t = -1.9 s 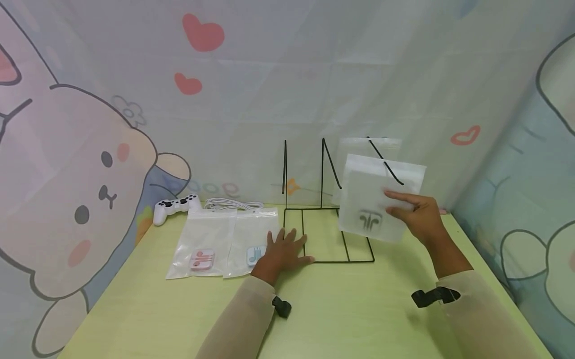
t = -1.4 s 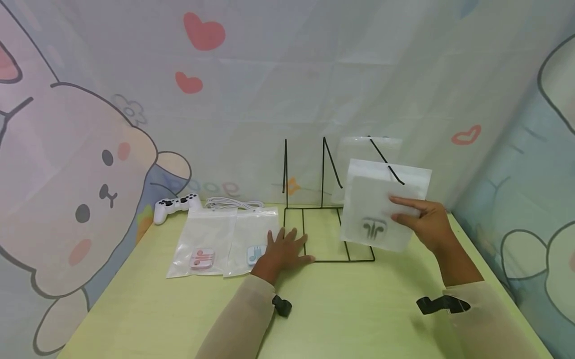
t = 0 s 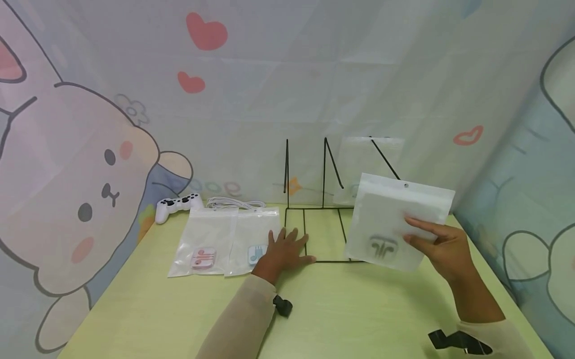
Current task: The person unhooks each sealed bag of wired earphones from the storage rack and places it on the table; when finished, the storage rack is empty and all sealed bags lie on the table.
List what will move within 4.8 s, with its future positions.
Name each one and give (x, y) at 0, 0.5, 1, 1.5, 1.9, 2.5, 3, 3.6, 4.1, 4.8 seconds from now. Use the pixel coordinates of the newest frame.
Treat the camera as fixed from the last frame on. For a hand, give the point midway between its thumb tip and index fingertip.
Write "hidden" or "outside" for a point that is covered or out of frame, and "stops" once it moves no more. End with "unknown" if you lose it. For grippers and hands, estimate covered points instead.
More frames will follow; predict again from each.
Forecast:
sealed bag with black earphones: (398, 222) (391, 230) (392, 231) (407, 235) (415, 238) (414, 245) (410, 248) (410, 250) stops
right hand: (396, 226) (391, 228) (393, 224) (404, 226) (410, 227) (405, 233) stops

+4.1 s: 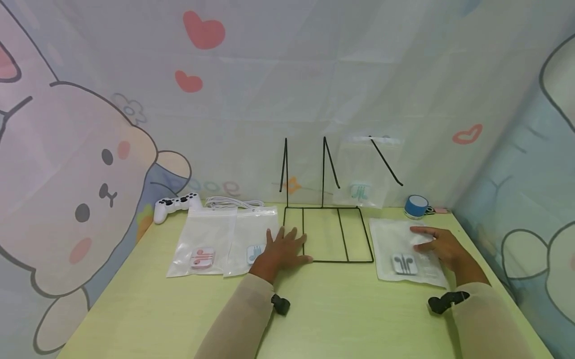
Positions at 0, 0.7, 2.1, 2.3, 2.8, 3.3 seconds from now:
right hand: (404, 235) (407, 234) (381, 197) (378, 193) (373, 188) unknown

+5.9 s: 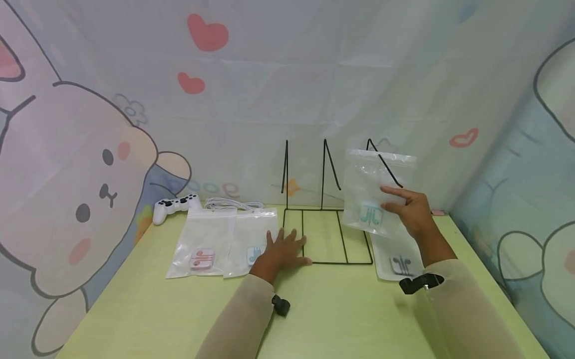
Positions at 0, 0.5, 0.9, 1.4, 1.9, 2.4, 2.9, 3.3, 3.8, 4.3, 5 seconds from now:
sealed bag with teal earphones: (378, 192) (382, 198) (384, 201) (388, 207) (389, 215) (390, 224) (393, 230) (395, 232) (386, 239) (397, 238) (432, 236)
right hand: (373, 196) (377, 200) (379, 203) (384, 208) (386, 214) (388, 222) (391, 227) (390, 231) (384, 237) (393, 230) (424, 229)

